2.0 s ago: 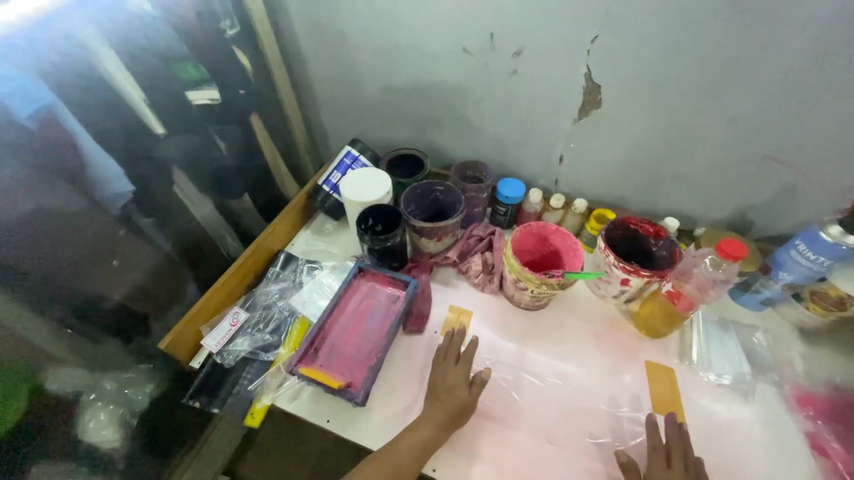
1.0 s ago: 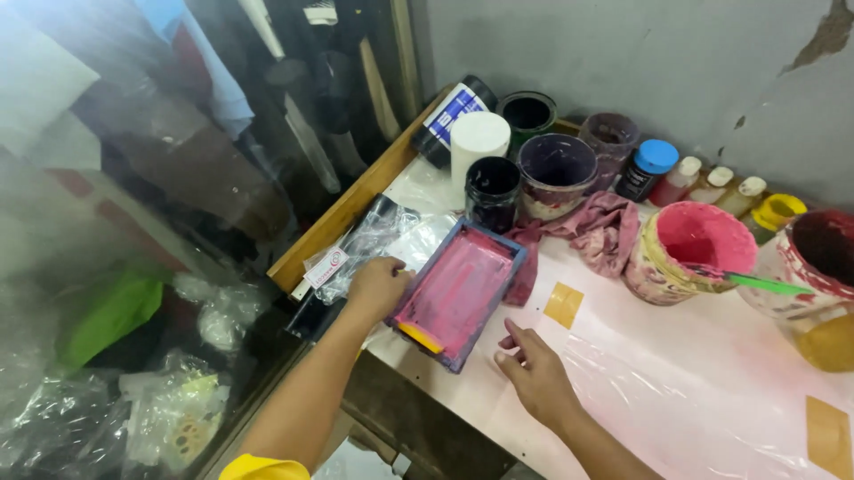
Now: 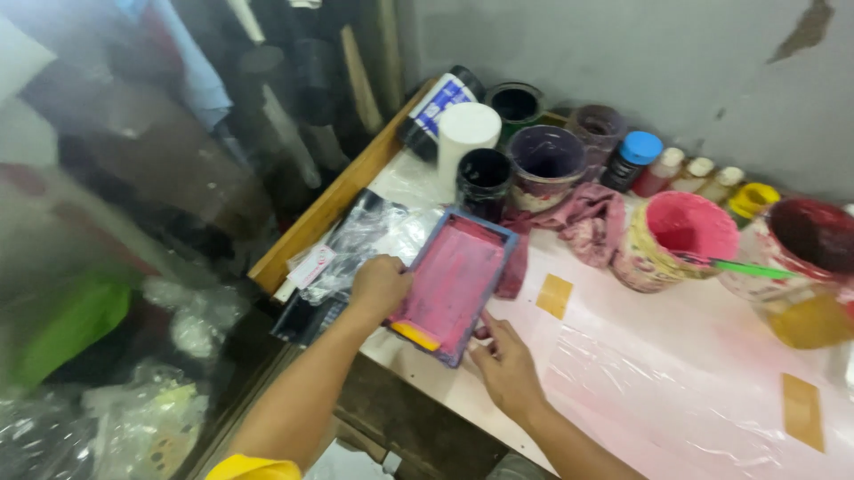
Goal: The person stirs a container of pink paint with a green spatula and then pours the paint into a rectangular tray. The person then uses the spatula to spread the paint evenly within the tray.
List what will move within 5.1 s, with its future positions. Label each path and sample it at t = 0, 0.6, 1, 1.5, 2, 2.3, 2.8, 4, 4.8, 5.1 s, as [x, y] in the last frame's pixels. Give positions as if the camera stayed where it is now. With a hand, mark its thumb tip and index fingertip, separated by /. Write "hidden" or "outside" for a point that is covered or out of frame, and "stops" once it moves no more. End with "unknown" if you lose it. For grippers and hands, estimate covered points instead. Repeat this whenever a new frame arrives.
blue-framed rectangular tray (printing screen) coated in pink paint: [451, 285] [541, 340] [675, 420] [728, 433] [701, 412] [703, 409] [723, 427] [757, 450] [764, 456] [773, 461]
left hand: [404, 278]/[400, 284] [490, 328]/[477, 325] [625, 413]/[611, 417] [665, 425]/[656, 419] [645, 407]/[637, 406] [648, 405]/[637, 402] [666, 421]/[659, 413] [698, 442]/[683, 432] [711, 449]/[697, 439] [723, 455]/[708, 446]
right hand: [472, 343]/[482, 305] [582, 413]/[587, 367] outside/[728, 462] outside [761, 467]/[785, 441] [754, 457]/[773, 426] outside outside outside outside

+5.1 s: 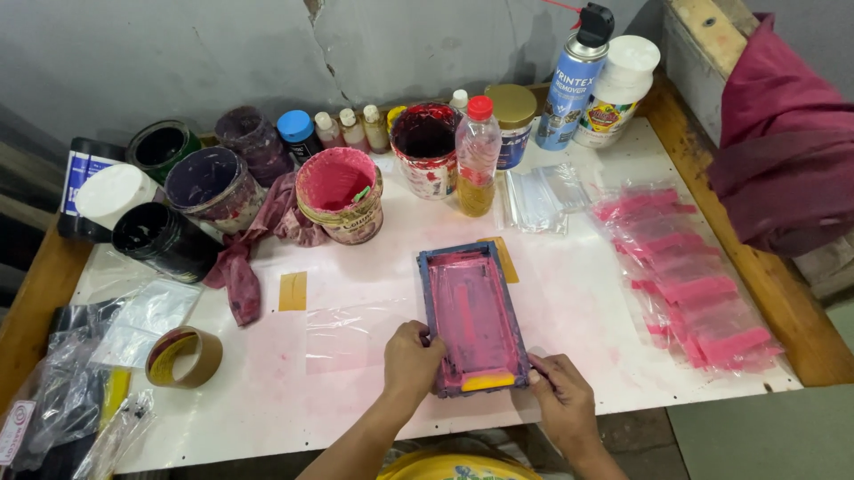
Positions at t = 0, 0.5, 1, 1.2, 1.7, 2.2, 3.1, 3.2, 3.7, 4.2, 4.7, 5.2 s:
blue-framed rectangular tray (printing screen) coated in pink paint: [472, 317] [485, 317] [493, 320] [492, 318] [492, 316] [489, 313] stops
left hand: [435, 340]/[432, 337] [452, 342]/[449, 337] [451, 359]/[456, 342] [449, 363]/[455, 340] [444, 360]/[452, 336] stops
right hand: [532, 375]/[529, 353] [546, 374]/[544, 353] [559, 381]/[558, 358] [557, 378]/[556, 358] [555, 378]/[555, 354] [551, 376]/[552, 354] [544, 378]/[543, 353] stops

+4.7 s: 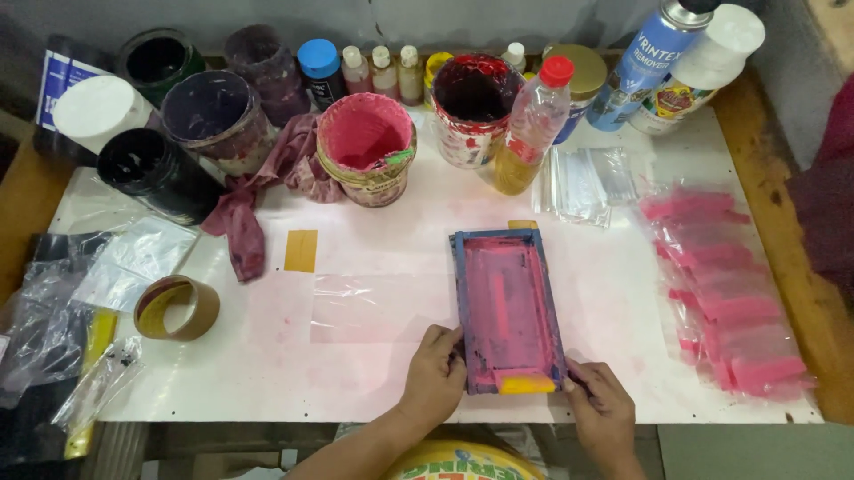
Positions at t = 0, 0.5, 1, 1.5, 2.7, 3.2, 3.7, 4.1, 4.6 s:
left hand: [456, 356]/[469, 328] [456, 356]/[467, 327] [455, 356]/[469, 329] [457, 355]/[465, 323] [464, 350]/[463, 323] [456, 355]/[459, 322] [453, 374]/[464, 355] stops

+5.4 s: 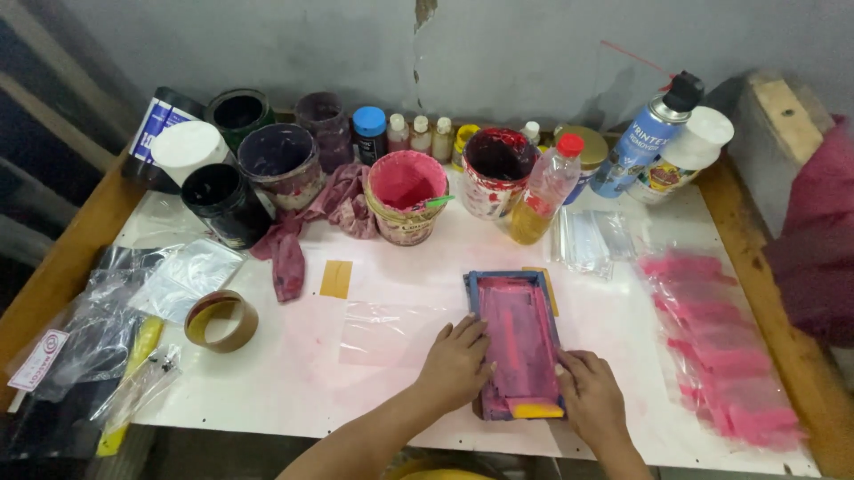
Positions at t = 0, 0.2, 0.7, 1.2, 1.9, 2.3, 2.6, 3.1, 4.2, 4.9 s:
blue-framed rectangular tray (printing screen) coated in pink paint: [516, 344] [517, 344] [520, 348] [523, 357] [526, 362] [524, 356] [521, 354] [521, 355] [520, 352] [521, 340]
left hand: [493, 363]/[490, 335] [483, 363]/[480, 334] [482, 367]/[481, 348] [483, 350]/[480, 337] [486, 347]/[481, 334] [485, 351]/[480, 337] [481, 355]/[479, 337] [467, 358]/[474, 343] [485, 351]/[487, 337] [492, 372]/[488, 344]
right hand: [562, 369]/[559, 350] [573, 374]/[574, 354] [572, 384]/[569, 372] [567, 388]/[554, 399] [579, 401]/[571, 393] [569, 381]/[566, 369] [570, 378]/[570, 367] [572, 378]/[572, 371] [579, 373]/[567, 358] [583, 373]/[570, 360]

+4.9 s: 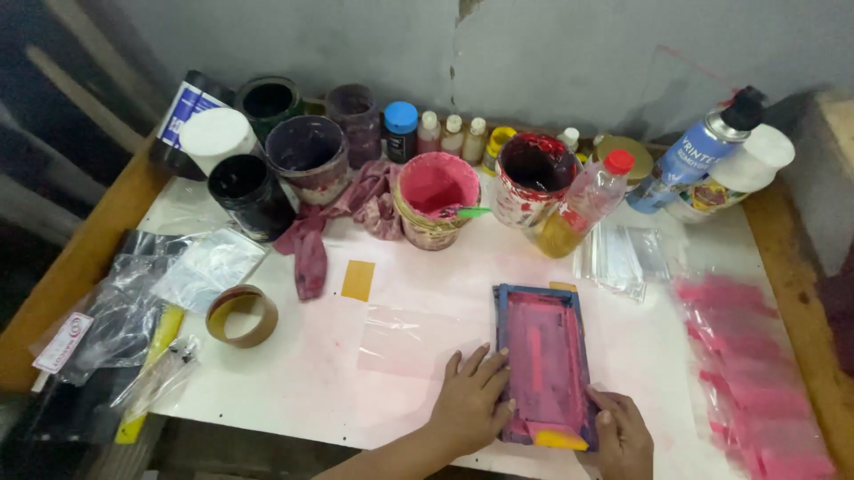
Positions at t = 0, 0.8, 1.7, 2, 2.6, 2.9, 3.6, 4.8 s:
pink paint container with yellowish rim: [436, 199] [436, 199] [436, 199] [436, 199] [436, 199] [436, 199] [471, 213] [418, 351]
green-handled spatula: [462, 212] [462, 212] [462, 212] [462, 212] [462, 212] [462, 212] [505, 248] [431, 443]
left hand: [512, 402]/[509, 371] [494, 398]/[487, 358] [393, 353]/[382, 327] [394, 353]/[383, 326] [387, 315]/[378, 288] [395, 227]/[393, 210] [408, 222]/[412, 213] [351, 317]/[410, 308]
right hand: [605, 409]/[591, 392] [612, 416]/[599, 389] [638, 407]/[617, 387] [639, 407]/[617, 392] [542, 328]/[542, 296] [473, 242]/[489, 215] [482, 264]/[490, 234] [433, 388]/[445, 349]

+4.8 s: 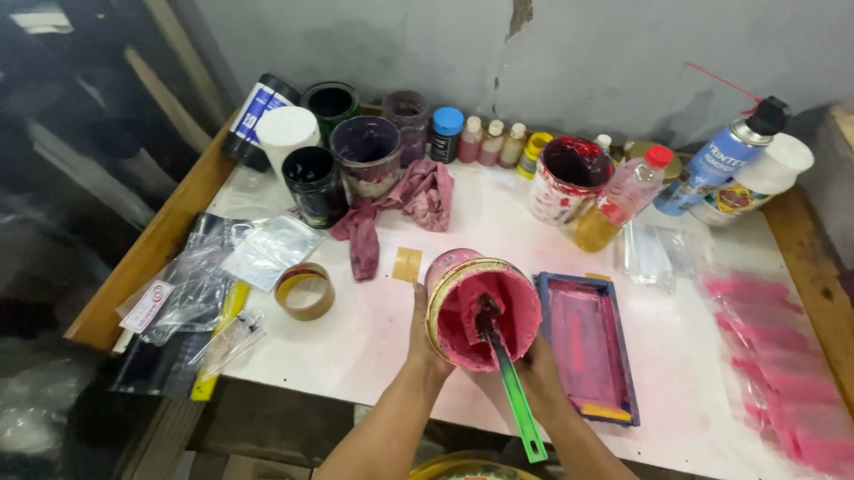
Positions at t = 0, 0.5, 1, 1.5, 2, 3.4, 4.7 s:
pink paint container with yellowish rim: [480, 309] [473, 296] [484, 313] [498, 328] [486, 315] stops
green-handled spatula: [508, 373] [505, 360] [533, 386] [547, 391] [574, 375] [552, 368] [516, 380]
left hand: [416, 281]/[466, 278] [410, 269]/[456, 265] [426, 274]/[464, 273] [442, 280]/[473, 278] [426, 280]/[463, 278] [424, 276]/[463, 275] [431, 276]/[467, 276]
right hand: [492, 347]/[499, 315] [510, 423]/[524, 378] [558, 403]/[556, 387] [566, 403]/[559, 381] [600, 394]/[593, 372] [565, 386]/[562, 372] [516, 417]/[505, 400]

